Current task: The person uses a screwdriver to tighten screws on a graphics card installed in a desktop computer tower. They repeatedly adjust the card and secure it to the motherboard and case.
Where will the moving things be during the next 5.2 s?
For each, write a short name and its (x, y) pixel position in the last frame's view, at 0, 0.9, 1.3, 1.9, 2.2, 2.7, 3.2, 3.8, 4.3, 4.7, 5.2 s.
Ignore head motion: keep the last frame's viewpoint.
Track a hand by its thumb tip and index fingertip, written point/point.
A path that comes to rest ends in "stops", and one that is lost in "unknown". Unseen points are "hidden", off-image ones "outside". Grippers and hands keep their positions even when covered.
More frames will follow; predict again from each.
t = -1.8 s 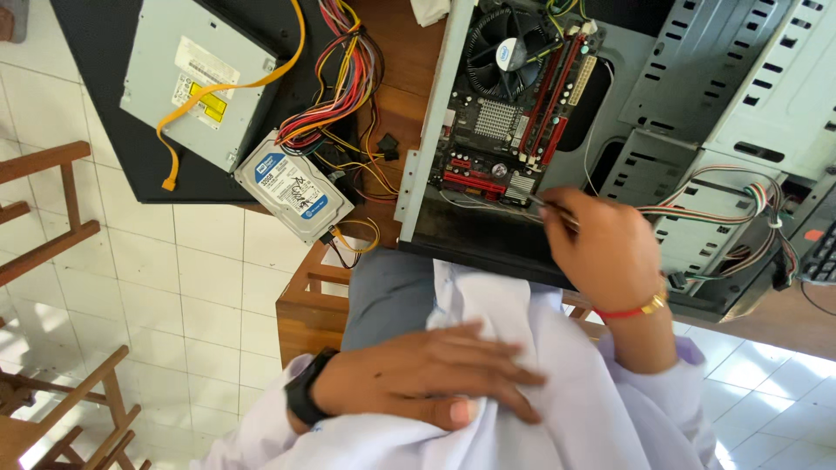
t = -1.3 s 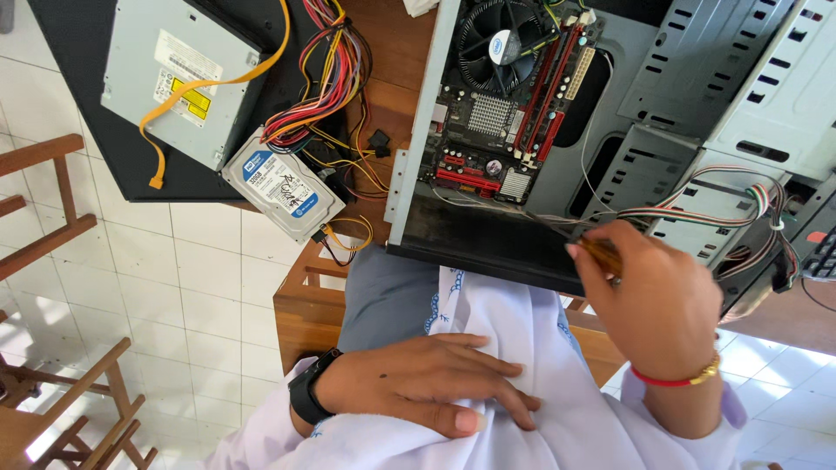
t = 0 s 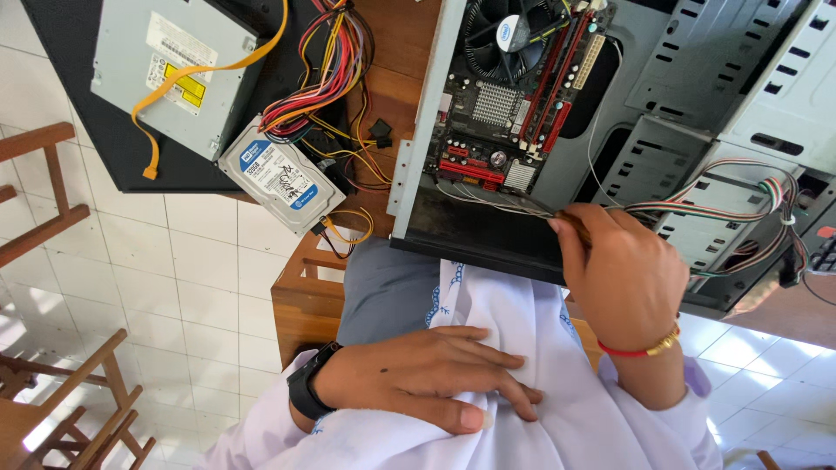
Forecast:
screwdriver with amber-brown handle: (559, 217) (536, 211) (527, 197) (543, 174) (538, 171) (502, 160) (503, 115) (483, 72) (477, 48) (478, 35) (499, 39)
left hand: (481, 421)/(526, 418) (464, 425)/(510, 419) (457, 425)/(506, 418) (460, 402)/(506, 400) (462, 392)/(508, 388) (469, 376)/(515, 374) (472, 327)/(522, 339) (464, 261)/(522, 284) (481, 222)/(533, 258) (489, 210)/(537, 248) (488, 196)/(535, 237)
right hand: (562, 222)/(570, 220) (540, 216)/(547, 213) (530, 203)/(538, 201) (552, 187)/(553, 176) (543, 183)/(551, 175) (507, 173)/(514, 157) (507, 131)/(516, 114) (475, 87)/(496, 72) (469, 52)/(482, 44) (471, 42)/(483, 27) (495, 54)/(505, 44)

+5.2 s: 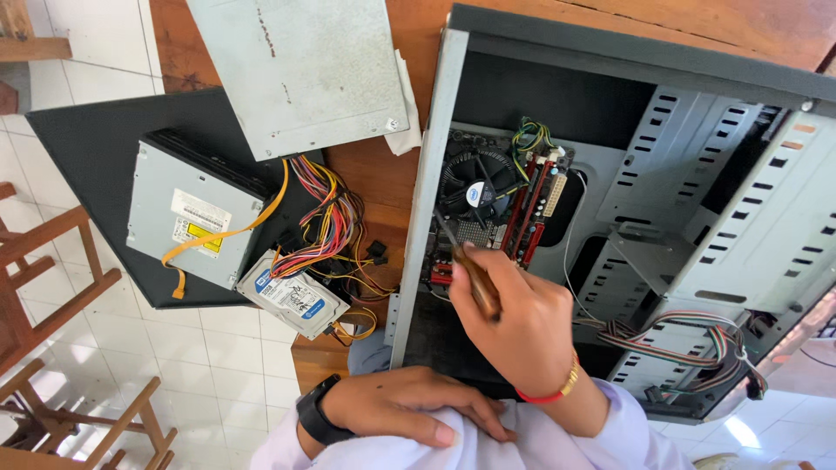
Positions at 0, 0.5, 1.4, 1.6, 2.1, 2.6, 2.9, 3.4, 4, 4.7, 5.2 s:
screwdriver with amber-brown handle: (461, 255) (582, 200) (648, 266) (594, 300) (601, 354) (572, 334) (585, 358) (563, 352) (538, 339) (554, 318) (547, 345)
left hand: (452, 439)/(501, 435) (469, 433)/(497, 455) (477, 446)/(502, 454) (473, 440)/(506, 445) outside outside outside outside (530, 323)/(519, 302) (539, 281)/(543, 283) (539, 287)/(536, 289)
right hand: (459, 268)/(467, 259) (591, 208)/(589, 197) (656, 265)/(647, 264) (592, 302)/(596, 301) (595, 366)/(606, 353) (565, 337)/(574, 333) (580, 359)/(582, 359) (559, 352)/(562, 347) (558, 355)/(551, 352) (544, 337)/(577, 332) (553, 357)/(551, 362)

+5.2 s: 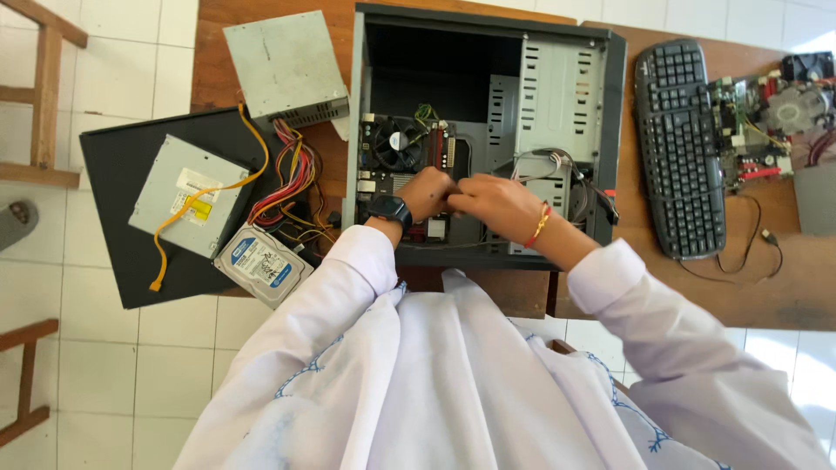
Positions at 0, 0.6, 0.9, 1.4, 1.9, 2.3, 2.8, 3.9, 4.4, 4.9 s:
screwdriver with amber-brown handle: (453, 193) (467, 193) (465, 187) (460, 185) (459, 206) (456, 209) (450, 202) (454, 205) stops
left hand: (456, 204)/(455, 207) (466, 212)/(452, 207) (463, 206)/(450, 204) (460, 207)/(453, 200) (452, 195)/(451, 187) (436, 194)/(449, 191) (446, 195)/(448, 186) (446, 184)/(452, 186) (454, 180)/(460, 185) (443, 187)/(449, 191)
right hand: (461, 205)/(460, 207) (465, 207)/(479, 199) (473, 191)/(478, 195) (477, 220)/(457, 196) (477, 223)/(475, 204) (471, 217)/(466, 219) (449, 202)/(480, 202) (472, 205)/(486, 214) (476, 219)/(485, 222) (482, 226)/(490, 222)

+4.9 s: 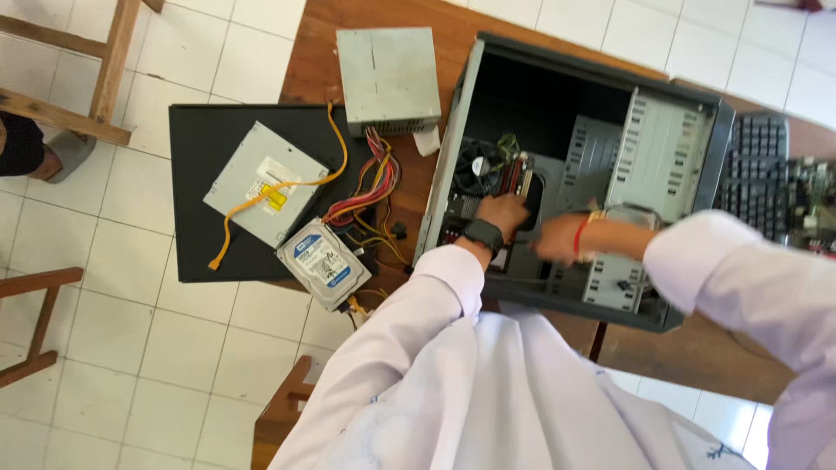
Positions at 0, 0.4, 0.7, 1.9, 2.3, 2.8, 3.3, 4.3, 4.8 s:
left hand: (511, 213)/(517, 219) (526, 203)/(529, 203) (519, 211)/(522, 210) (508, 217)/(518, 215) (511, 214)/(520, 218) (509, 216)/(523, 215) (525, 214)/(528, 210) (516, 217)/(522, 218) (517, 228)/(524, 222)
right hand: (551, 262)/(559, 259) (539, 235)/(555, 241) (530, 267)/(548, 269) (546, 235)/(547, 248) (552, 234)/(556, 247) (552, 238)/(557, 247) (543, 253)/(542, 265) (552, 257)/(553, 255) (547, 240)/(550, 248)

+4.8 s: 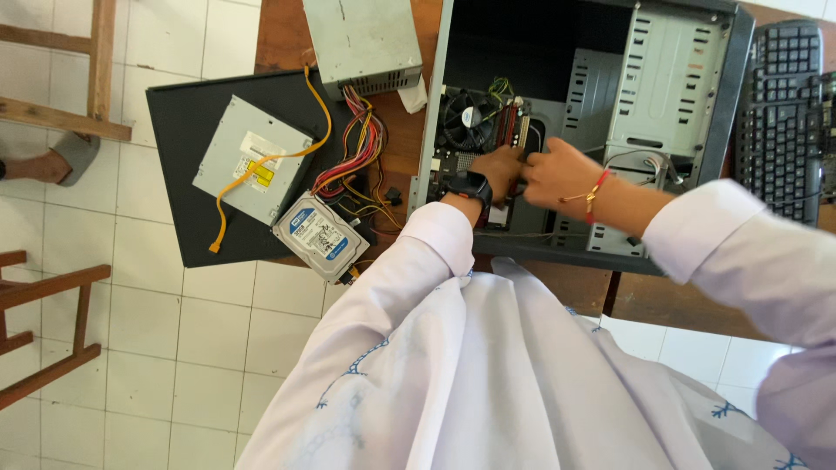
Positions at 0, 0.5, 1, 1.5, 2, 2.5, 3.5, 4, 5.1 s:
left hand: (513, 180)/(520, 173) (518, 196)/(515, 187) (514, 168)/(515, 167) (517, 167)/(519, 170) (515, 170)/(514, 175) (520, 160)/(513, 179) (517, 174)/(513, 172) (517, 175)/(515, 166) (510, 176)/(506, 158)
right hand: (541, 187)/(545, 195) (549, 195)/(562, 200) (553, 185)/(548, 182) (545, 184)/(568, 186) (551, 204)/(547, 201) (551, 197)/(533, 177) (544, 207)/(540, 203) (544, 179)/(561, 194) (553, 185)/(564, 189)

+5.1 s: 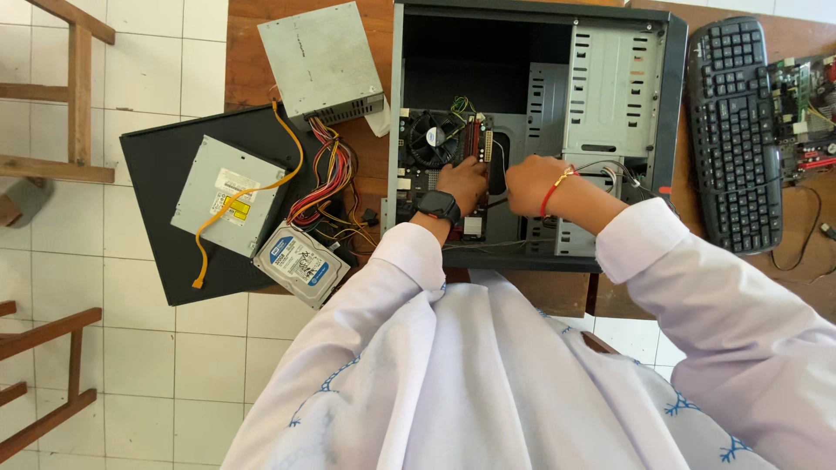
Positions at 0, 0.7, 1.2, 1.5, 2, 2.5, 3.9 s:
screwdriver with amber-brown handle: (500, 201) (516, 201) (740, 214) (665, 219) (724, 214) (698, 202) (686, 199)
left hand: (480, 191)/(475, 173) (444, 204)/(447, 183) (400, 222)/(370, 192) (418, 225)/(380, 189) (431, 162)/(467, 105) (450, 135)/(459, 109) (444, 137)/(446, 120)
right hand: (516, 198)/(527, 200) (526, 212)/(515, 201) (718, 217)/(716, 226) (646, 246)/(653, 253) (704, 213)/(702, 213) (681, 206)/(679, 200) (668, 205)/(664, 201)

